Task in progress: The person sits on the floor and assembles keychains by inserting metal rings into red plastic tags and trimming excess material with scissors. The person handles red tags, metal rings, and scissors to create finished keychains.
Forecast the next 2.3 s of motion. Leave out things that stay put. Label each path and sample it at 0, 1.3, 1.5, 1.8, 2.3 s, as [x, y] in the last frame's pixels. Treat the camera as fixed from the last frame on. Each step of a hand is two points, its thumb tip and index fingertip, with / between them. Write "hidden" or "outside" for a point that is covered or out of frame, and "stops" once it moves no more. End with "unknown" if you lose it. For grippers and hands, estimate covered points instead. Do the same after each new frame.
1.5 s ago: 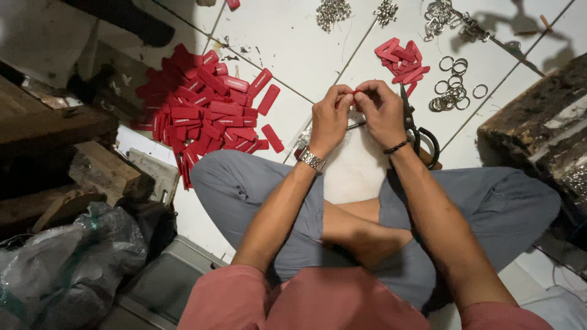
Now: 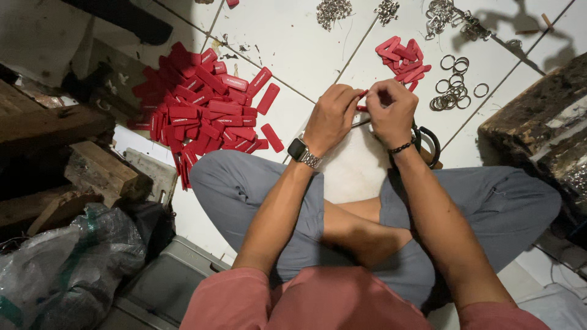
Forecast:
left hand: [357, 98]/[363, 93] [351, 89]/[354, 83] [347, 89]/[351, 84] [347, 90]/[348, 82] [358, 94]/[361, 85]
right hand: [371, 91]/[371, 94] [380, 91]/[379, 99] [369, 88]/[369, 96] [359, 91]/[357, 83] [370, 88]/[361, 84]

